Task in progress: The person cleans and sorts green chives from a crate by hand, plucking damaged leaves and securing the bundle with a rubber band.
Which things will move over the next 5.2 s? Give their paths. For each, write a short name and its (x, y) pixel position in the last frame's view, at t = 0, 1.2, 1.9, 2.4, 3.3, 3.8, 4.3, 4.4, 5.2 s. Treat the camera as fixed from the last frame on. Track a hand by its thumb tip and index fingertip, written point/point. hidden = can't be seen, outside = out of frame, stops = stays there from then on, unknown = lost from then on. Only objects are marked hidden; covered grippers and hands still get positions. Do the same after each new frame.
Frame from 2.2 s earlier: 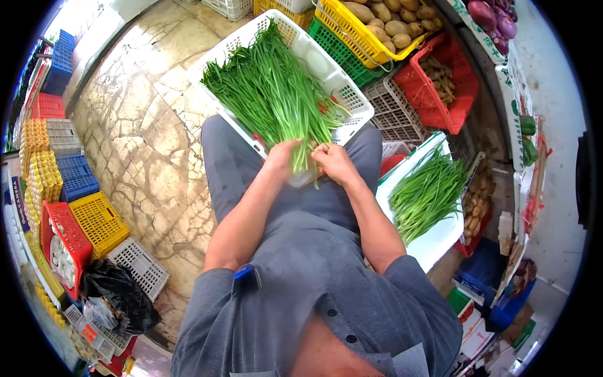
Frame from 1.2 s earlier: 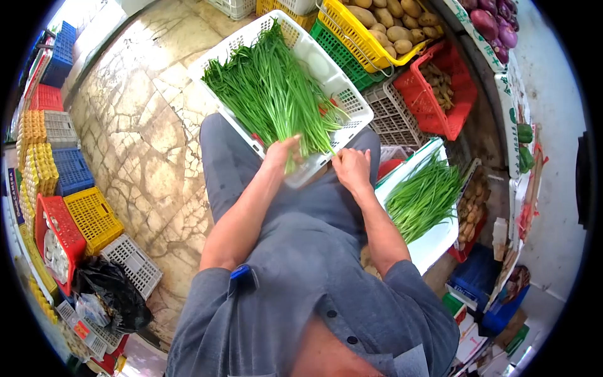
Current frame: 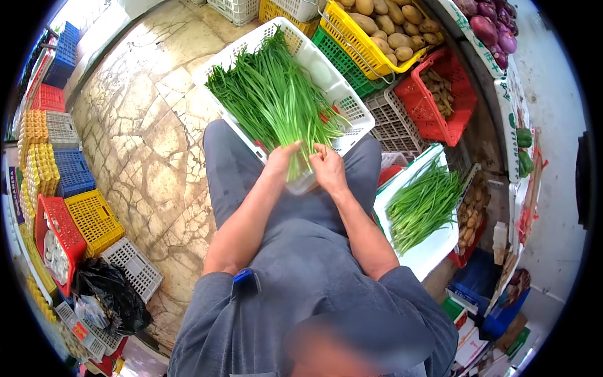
bunch of green chives: (287, 115) (283, 119) (276, 114) (265, 112) (290, 117) stops
left hand: (297, 142)/(302, 142) (296, 141)/(299, 142) (285, 131)/(290, 127) (276, 129)/(277, 123) (301, 145)/(301, 139) (298, 144)/(301, 143) (295, 141)/(300, 141) (295, 141)/(299, 140) (301, 146)/(303, 142)
right hand: (314, 155)/(317, 145) (326, 149)/(322, 149) (393, 155)/(397, 151) (307, 149)/(314, 150) (308, 161)/(307, 159) (312, 159)/(311, 158) (327, 158)/(327, 157) (341, 156)/(341, 155) (330, 160)/(327, 161)

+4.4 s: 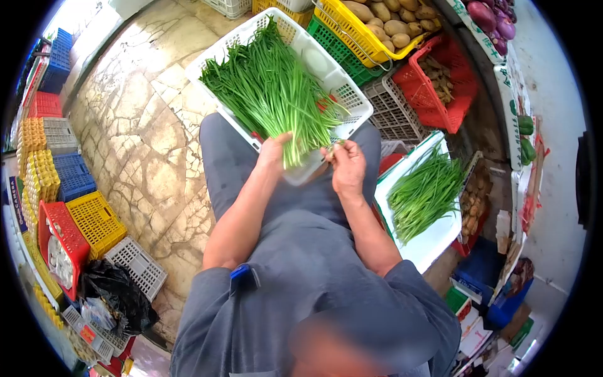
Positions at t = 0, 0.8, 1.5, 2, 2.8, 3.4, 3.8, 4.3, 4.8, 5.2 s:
bunch of green chives: (285, 109) (287, 107) (286, 108) (280, 95) (287, 93) (340, 108) (342, 122) stops
left hand: (291, 132)/(296, 131) (298, 136)/(300, 131) (305, 140)/(306, 130) (302, 141)/(303, 128) (302, 142)/(302, 134) (323, 155)/(310, 132) (329, 174)/(322, 146) (312, 106)/(306, 106) (303, 100)/(299, 106) (304, 95)/(305, 95)
right hand: (339, 145)/(339, 144) (328, 150)/(325, 150) (307, 157)/(312, 160) (297, 120)/(302, 122) (362, 124)/(358, 124) (317, 135)/(309, 135) (327, 149)/(323, 144) (326, 170)/(323, 164) stops

